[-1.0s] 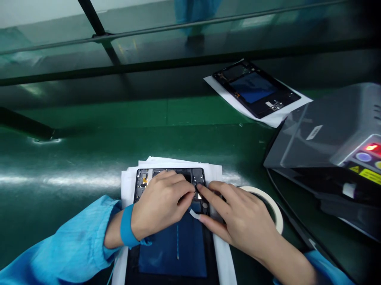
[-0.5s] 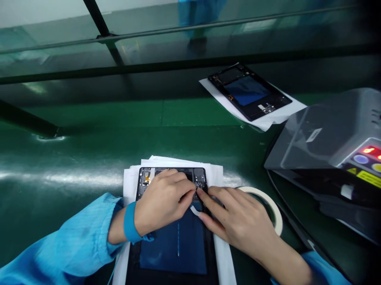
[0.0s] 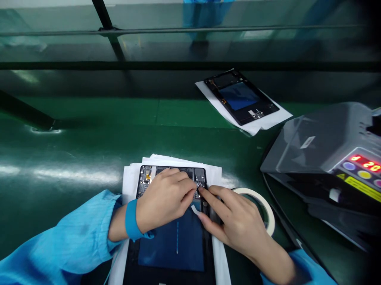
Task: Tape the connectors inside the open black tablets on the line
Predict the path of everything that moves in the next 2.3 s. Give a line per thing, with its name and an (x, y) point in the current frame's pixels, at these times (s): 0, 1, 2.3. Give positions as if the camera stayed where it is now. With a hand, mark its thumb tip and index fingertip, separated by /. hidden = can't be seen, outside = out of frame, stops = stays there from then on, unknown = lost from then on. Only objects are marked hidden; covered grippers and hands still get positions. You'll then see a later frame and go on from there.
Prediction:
small strip of white tape: (195, 209) (201, 189) (198, 187)
right hand: (204, 209)/(201, 191) (205, 192)/(204, 186) (205, 190)/(203, 188)

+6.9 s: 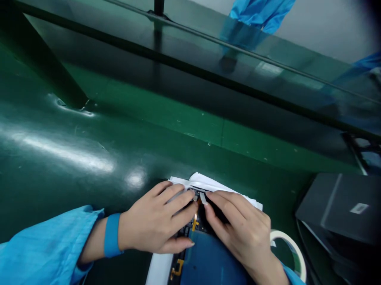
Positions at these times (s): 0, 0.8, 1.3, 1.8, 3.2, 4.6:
small strip of white tape: hidden hidden hidden outside (266, 254) (254, 255)
left hand: (195, 243)/(197, 206) (191, 235)/(196, 206) (184, 218)/(203, 203) (182, 216)/(202, 201) (263, 238)/(251, 240) (260, 236)/(244, 234)
right hand: (210, 204)/(209, 197) (206, 205)/(199, 195) outside/(360, 277) outside (276, 254)/(261, 230) (264, 254)/(257, 236)

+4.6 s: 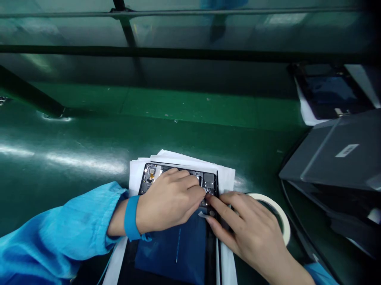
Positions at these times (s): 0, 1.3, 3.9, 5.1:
open black tablet on white sheet: (330, 91) (330, 91) (330, 91) (160, 233)
small strip of white tape: (202, 215) (211, 192) hidden hidden
left hand: (204, 196)/(198, 198) (202, 193)/(196, 199) (59, 203)/(68, 186) (137, 265)/(144, 240)
right hand: (212, 213)/(209, 199) (217, 195)/(215, 188) (209, 201)/(211, 192) (154, 267)/(157, 266)

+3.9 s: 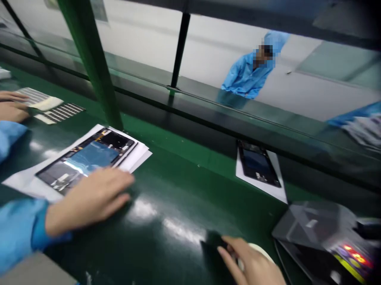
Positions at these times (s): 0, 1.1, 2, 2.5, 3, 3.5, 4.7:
open black tablet on white sheet: (259, 164) (193, 243) (189, 254) (191, 249) stops
small strip of white tape: hidden outside outside outside outside (190, 196) (186, 197)
left hand: (129, 190)/(135, 181) (174, 263)/(175, 248) (190, 181)/(186, 185) (185, 181)/(180, 180) (177, 197)/(177, 191) (178, 214)/(183, 201) (180, 211)/(182, 204)
right hand: (226, 235)/(227, 229) (174, 284)/(176, 284) (223, 226)/(217, 208) outside outside (194, 199)/(192, 195) (189, 198)/(189, 198)

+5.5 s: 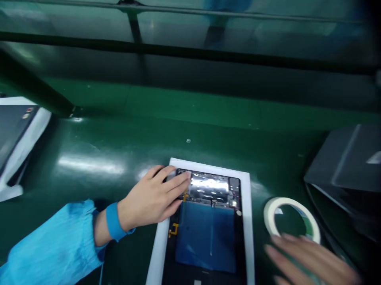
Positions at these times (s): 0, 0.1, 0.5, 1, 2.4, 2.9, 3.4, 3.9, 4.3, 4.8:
small strip of white tape: outside outside outside (243, 202) (242, 203) (245, 207) (244, 207) (236, 208) (235, 216) (236, 192)
left hand: (178, 198)/(188, 181) (176, 196)/(189, 181) (178, 189)/(191, 174) (225, 207)/(218, 198) (229, 195)/(228, 199) (237, 200)/(229, 200) (231, 193)/(230, 196) (233, 196)/(226, 196) (229, 198)/(223, 197) (228, 196)/(222, 198)
right hand: (268, 261)/(254, 241) (323, 257)/(342, 244) outside (256, 209)/(249, 201) (251, 205)/(240, 193) (250, 205)/(239, 192) (248, 205)/(237, 193) (241, 207)/(233, 192) (242, 214)/(233, 198) (243, 197)/(238, 187)

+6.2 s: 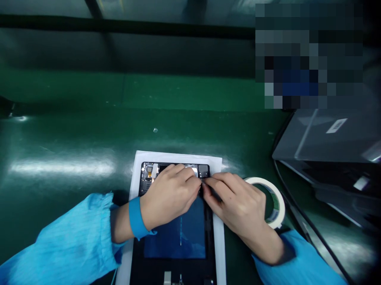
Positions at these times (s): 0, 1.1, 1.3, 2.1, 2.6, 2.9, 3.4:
open black tablet on white sheet: (174, 228) (174, 228) (174, 228) (174, 228) (172, 238) (139, 231) (35, 175)
open black tablet on white sheet: (315, 72) (315, 72) (315, 72) (315, 72) (315, 72) (315, 72) (232, 81)
left hand: (199, 185)/(195, 189) (202, 187)/(196, 188) (201, 186)/(196, 188) (163, 211)/(168, 193) (144, 249)/(151, 230) (101, 223)/(110, 209) outside
right hand: (208, 184)/(207, 184) (212, 194)/(205, 184) (213, 194)/(205, 185) (207, 208)/(202, 187) (202, 211)/(199, 191) (215, 211)/(211, 191) (224, 109)/(225, 106)

